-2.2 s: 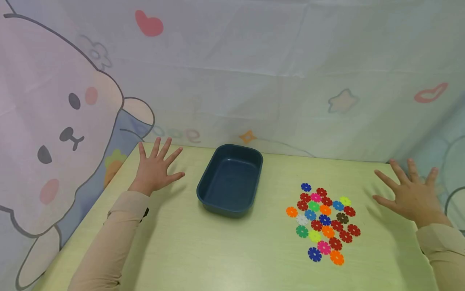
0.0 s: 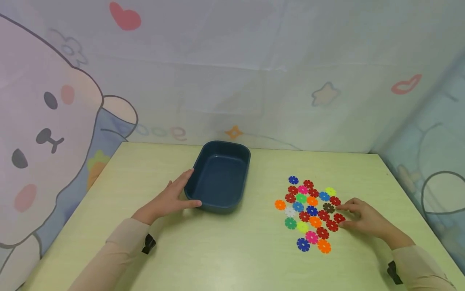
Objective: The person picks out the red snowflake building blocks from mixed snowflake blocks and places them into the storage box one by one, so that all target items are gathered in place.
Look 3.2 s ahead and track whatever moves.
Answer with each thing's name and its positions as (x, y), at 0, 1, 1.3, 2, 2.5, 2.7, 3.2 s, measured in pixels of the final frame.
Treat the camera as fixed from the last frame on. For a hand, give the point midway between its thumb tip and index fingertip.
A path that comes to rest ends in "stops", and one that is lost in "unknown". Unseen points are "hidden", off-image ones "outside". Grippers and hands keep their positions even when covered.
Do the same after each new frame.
red snowflake block: (339, 218) (340, 217) (340, 217) (341, 216) (333, 200) (320, 189) (278, 174)
right hand: (328, 213) (329, 215) (328, 214) (329, 214) (321, 199) (311, 189) (274, 175)

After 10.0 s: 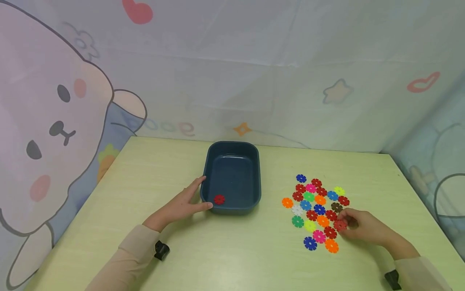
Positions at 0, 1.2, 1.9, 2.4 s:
red snowflake block: (340, 226) (328, 204) (268, 178) (234, 174)
right hand: (329, 223) (317, 203) (263, 179) (232, 175)

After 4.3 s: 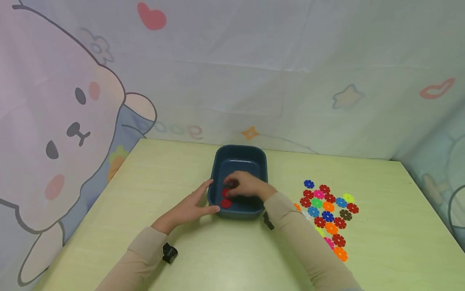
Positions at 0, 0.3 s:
right hand: (225, 187) (232, 179)

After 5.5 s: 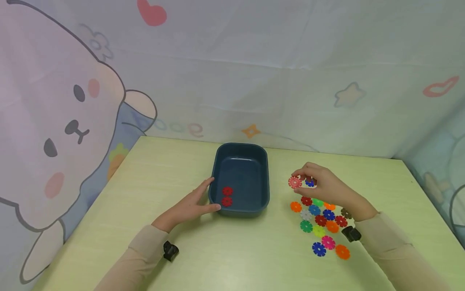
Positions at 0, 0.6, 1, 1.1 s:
red snowflake block: (295, 182) (255, 171) (241, 171) (240, 172)
right hand: (288, 183) (252, 172) (238, 171) (237, 171)

